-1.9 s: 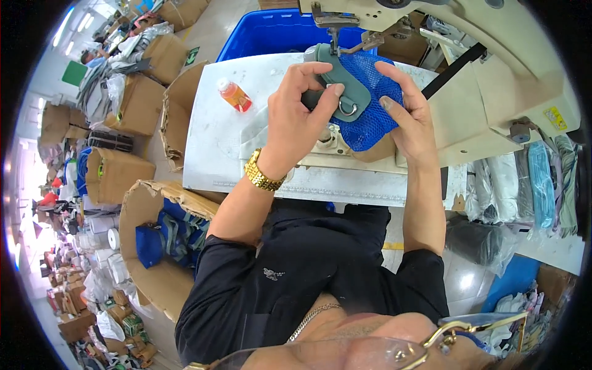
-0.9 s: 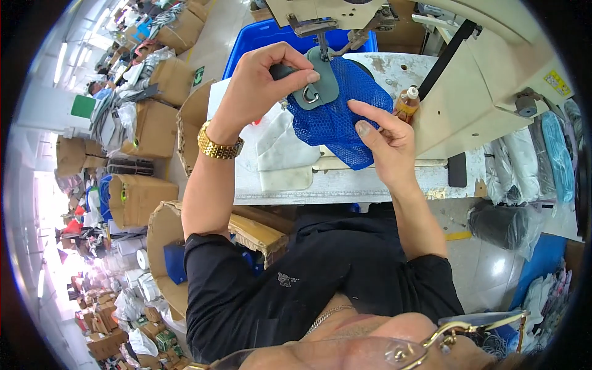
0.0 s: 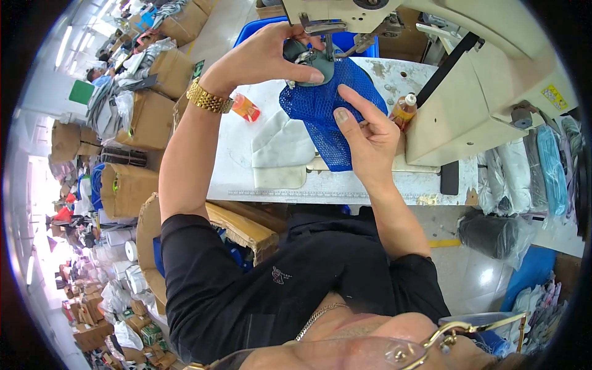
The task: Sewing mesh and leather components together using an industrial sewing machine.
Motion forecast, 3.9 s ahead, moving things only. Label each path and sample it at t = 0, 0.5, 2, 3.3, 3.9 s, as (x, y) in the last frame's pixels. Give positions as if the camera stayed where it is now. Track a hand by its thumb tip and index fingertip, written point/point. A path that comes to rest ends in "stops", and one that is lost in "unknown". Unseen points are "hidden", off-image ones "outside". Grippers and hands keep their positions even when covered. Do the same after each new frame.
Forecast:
blue mesh piece with grey-green leather trim: (329, 100) (328, 95) (331, 87) stops
left hand: (317, 77)/(318, 48) (320, 73)/(317, 45) (322, 72)/(319, 60) (319, 62)/(316, 55) (320, 59)/(311, 54)
right hand: (334, 113)/(341, 89) (337, 101)/(342, 80) (340, 76)/(346, 66) (345, 64)/(343, 51) (347, 70)/(353, 51)

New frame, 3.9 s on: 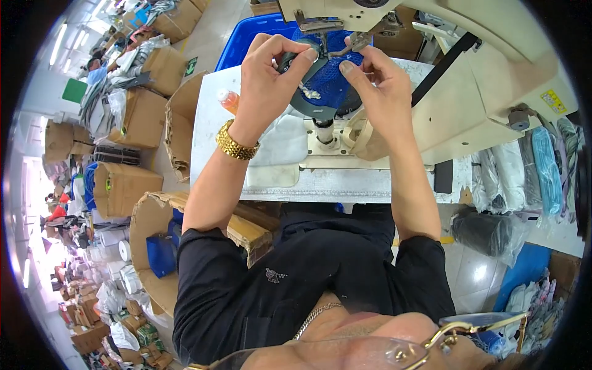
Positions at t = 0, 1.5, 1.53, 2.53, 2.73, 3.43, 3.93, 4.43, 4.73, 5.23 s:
blue mesh piece with grey-green leather trim: (324, 81) (340, 67) (341, 67) (350, 65) (355, 68) (363, 85) (361, 92) (364, 78) (364, 82) (350, 71)
left hand: (314, 57)/(305, 52) (317, 97)/(321, 81) (317, 94)/(322, 79) (311, 79)/(318, 65) (314, 81)/(317, 65) (309, 79)/(315, 60) (306, 76)/(318, 58) (309, 86)/(311, 67) (311, 86)/(314, 67) (310, 80)/(317, 72)
right hand: (342, 68)/(348, 49) (367, 104)/(350, 92) (369, 104)/(351, 91) (379, 97)/(367, 90) (377, 101)/(363, 91) (344, 125)/(337, 118) (335, 129)/(328, 119) (365, 115)/(352, 105) (364, 122)/(350, 112) (378, 101)/(365, 81)

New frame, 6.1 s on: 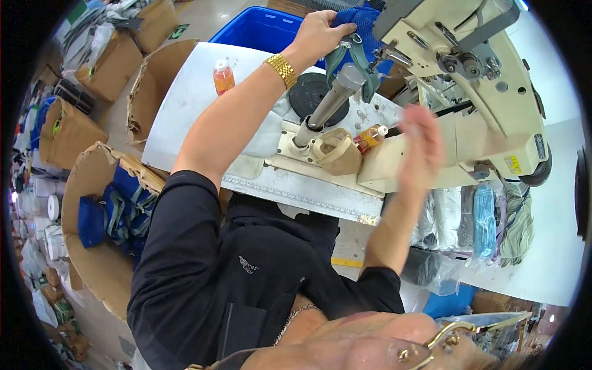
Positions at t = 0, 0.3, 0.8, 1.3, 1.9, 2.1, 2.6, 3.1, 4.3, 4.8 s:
blue mesh piece with grey-green leather trim: (359, 42) (360, 40) (370, 66) (327, 31) (243, 93) (254, 98) (281, 103) (219, 106) (276, 171) (281, 154)
left hand: (355, 29)/(349, 30) (354, 27)/(347, 29) (369, 37)/(362, 37) (308, 18)/(300, 23) (231, 115)/(230, 111) (240, 115)/(239, 110) (261, 112)/(256, 109) (207, 109)/(205, 108) (266, 209)/(258, 174) (245, 151)/(258, 137)
right hand: (418, 130)/(428, 110) (551, 170)/(554, 170) (544, 169)/(540, 170) (539, 174)/(534, 173) (319, 101)/(314, 87) (337, 113)/(329, 104) (337, 141)/(328, 139) (339, 169)/(336, 168) (298, 184)/(288, 179) (296, 183)/(279, 177)

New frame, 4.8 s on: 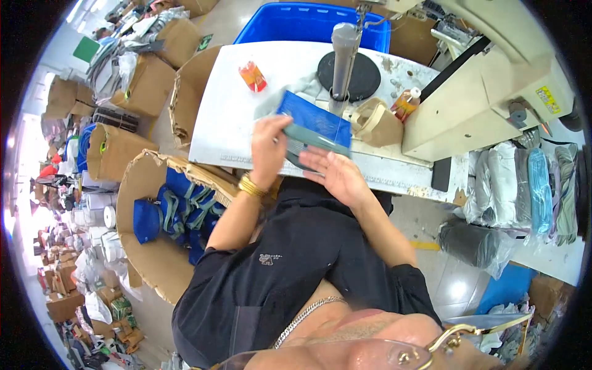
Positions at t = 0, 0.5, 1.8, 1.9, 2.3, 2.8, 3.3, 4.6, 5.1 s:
blue mesh piece with grey-green leather trim: (313, 129) (317, 31) (334, 34) (331, 41) (320, 56) (367, 42) (338, 31) (349, 50) (350, 52)
left hand: (279, 132)/(288, 117) (305, 1)/outside outside (342, 0)/outside (344, 12)/(350, 7) (326, 19)/(335, 8) (299, 50)/(316, 26) (330, 36)/(343, 26) (333, 36)/(347, 27)
right hand: (332, 155)/(315, 152) (374, 65)/(376, 54) (369, 36)/(351, 43) (360, 41)/(351, 43) (355, 32)/(354, 30) (379, 54)/(379, 36) (340, 70)/(347, 46) (372, 35)/(376, 26) (363, 45)/(364, 40)

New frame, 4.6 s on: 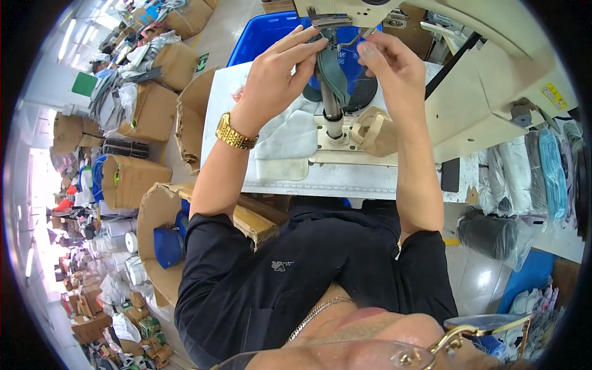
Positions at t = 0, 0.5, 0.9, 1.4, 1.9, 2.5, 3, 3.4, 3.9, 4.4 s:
blue mesh piece with grey-green leather trim: (335, 69) (336, 72) (336, 72) (339, 71) (343, 68) (356, 67) (366, 72) (370, 75) (373, 81) (376, 89)
left hand: (313, 58)/(325, 44) (316, 58)/(329, 45) (320, 75)/(331, 63) (321, 72)/(331, 59) (326, 79)/(334, 65) (325, 78)/(331, 69) (321, 73)/(328, 62) (325, 75)/(333, 63) stops
right hand: (357, 51)/(360, 37) (350, 60)/(351, 54) (348, 62)/(349, 53) (348, 57)/(347, 57) (363, 101)/(352, 104) (361, 80)/(355, 71) (379, 94)/(378, 80) (385, 97)/(384, 82) (383, 109)/(385, 95) (378, 128)/(384, 109)

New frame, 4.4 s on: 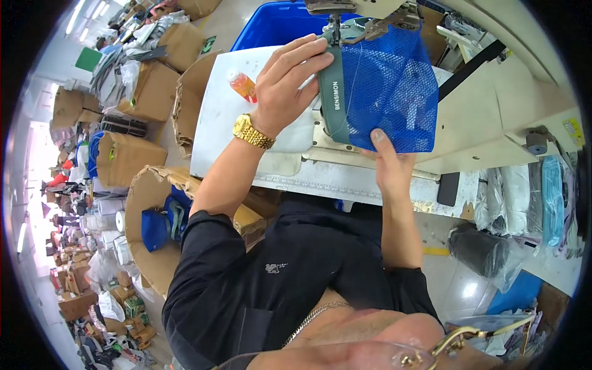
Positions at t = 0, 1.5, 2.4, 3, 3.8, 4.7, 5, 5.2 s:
blue mesh piece with grey-green leather trim: (377, 89) (378, 91) (380, 80) (382, 74) (374, 84) (359, 94) (364, 91) (360, 95)
left hand: (321, 68)/(332, 56) (319, 64)/(335, 56) (316, 65)/(334, 55) (318, 66)/(333, 53) (337, 75)/(340, 59) (325, 74)/(339, 62) (333, 82)/(341, 65) (335, 83)/(339, 68)
right hand: (375, 131)/(385, 111) (408, 143)/(413, 124) (409, 121)/(418, 104) (412, 97)/(440, 66) (384, 92)/(392, 84) (376, 78)/(368, 64) (379, 72)/(369, 57) (372, 80)/(364, 59)

